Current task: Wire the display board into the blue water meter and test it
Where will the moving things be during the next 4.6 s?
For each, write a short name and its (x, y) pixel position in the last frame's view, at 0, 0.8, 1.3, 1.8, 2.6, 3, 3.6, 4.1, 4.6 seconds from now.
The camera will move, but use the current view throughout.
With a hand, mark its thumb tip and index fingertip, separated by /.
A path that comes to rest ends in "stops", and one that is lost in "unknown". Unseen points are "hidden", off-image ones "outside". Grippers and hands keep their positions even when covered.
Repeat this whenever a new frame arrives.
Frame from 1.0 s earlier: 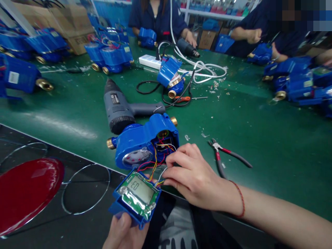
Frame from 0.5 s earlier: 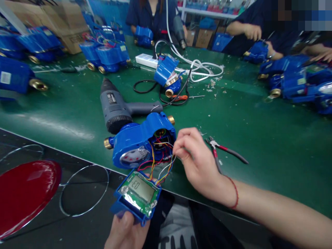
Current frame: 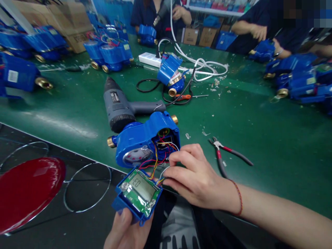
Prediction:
LCD display board in blue cover: (139, 193) (140, 193) hidden hidden (133, 192) (133, 193) (135, 194) (130, 192) (131, 192)
left hand: (125, 203)/(128, 178) (130, 207)/(133, 187) unknown
right hand: (166, 181)/(166, 179) (164, 175)/(163, 178) (162, 173)/(170, 178) (169, 164)/(168, 176) (155, 181)/(154, 175) (162, 181)/(163, 188) (189, 162)/(190, 168) (184, 152)/(184, 161) (173, 159)/(178, 171)

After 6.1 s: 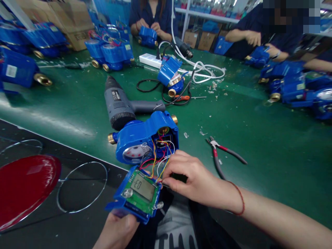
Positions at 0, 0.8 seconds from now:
left hand: (134, 210)/(136, 183) (122, 202)/(136, 178)
right hand: (164, 180)/(166, 186) (167, 171)/(165, 176)

